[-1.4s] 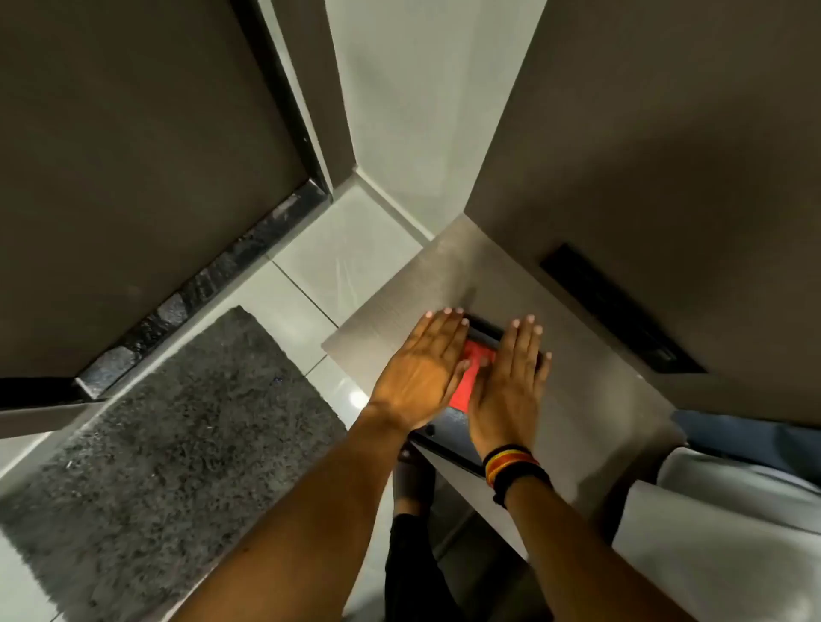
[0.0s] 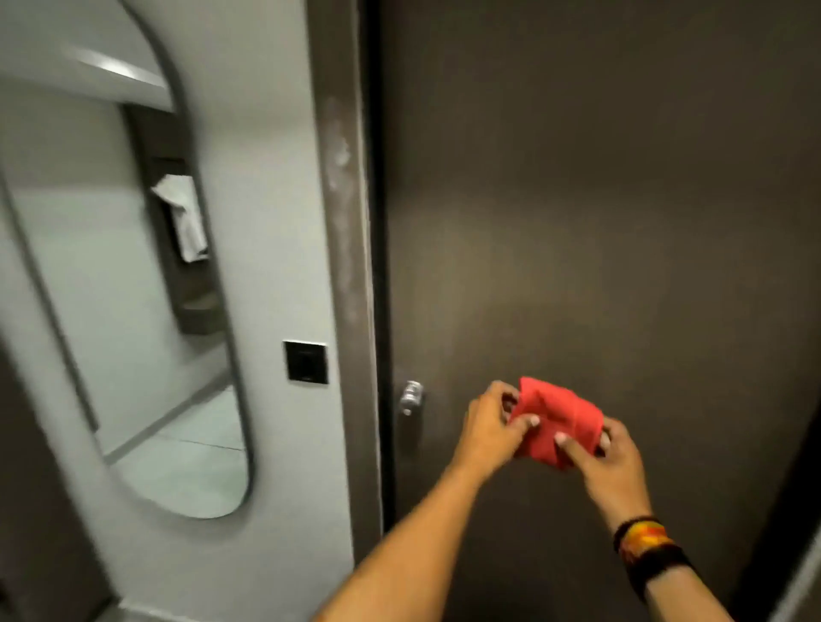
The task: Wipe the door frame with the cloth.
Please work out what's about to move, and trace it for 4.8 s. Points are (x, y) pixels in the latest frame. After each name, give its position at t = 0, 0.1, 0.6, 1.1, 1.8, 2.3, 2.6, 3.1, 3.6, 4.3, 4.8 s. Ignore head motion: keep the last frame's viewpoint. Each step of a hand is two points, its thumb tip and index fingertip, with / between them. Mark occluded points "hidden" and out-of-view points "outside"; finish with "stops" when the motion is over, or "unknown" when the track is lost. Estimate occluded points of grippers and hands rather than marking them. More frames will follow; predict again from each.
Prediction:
red cloth: (555, 421) (478, 368) (340, 364) (339, 356) (328, 222) (310, 79) (315, 163) (303, 9) (302, 89) (331, 385) (512, 543)
left hand: (532, 427)/(518, 409) (460, 374)/(447, 349) (334, 373)/(324, 362) (297, 313)/(299, 303) (304, 242)/(292, 210) (305, 236)/(294, 203) (309, 236)/(295, 205) (306, 234)/(294, 201) (305, 234)/(295, 201) (319, 389)/(325, 378) (485, 511)/(493, 508)
right hand: (561, 454)/(576, 431) (491, 389)/(505, 366) (353, 374)/(362, 353) (314, 378)/(343, 338) (312, 249)/(332, 205) (301, 106)/(314, 47) (308, 193)/(316, 141) (293, 27)/outside (299, 117)/(305, 62) (317, 405)/(346, 371) (519, 554)/(530, 542)

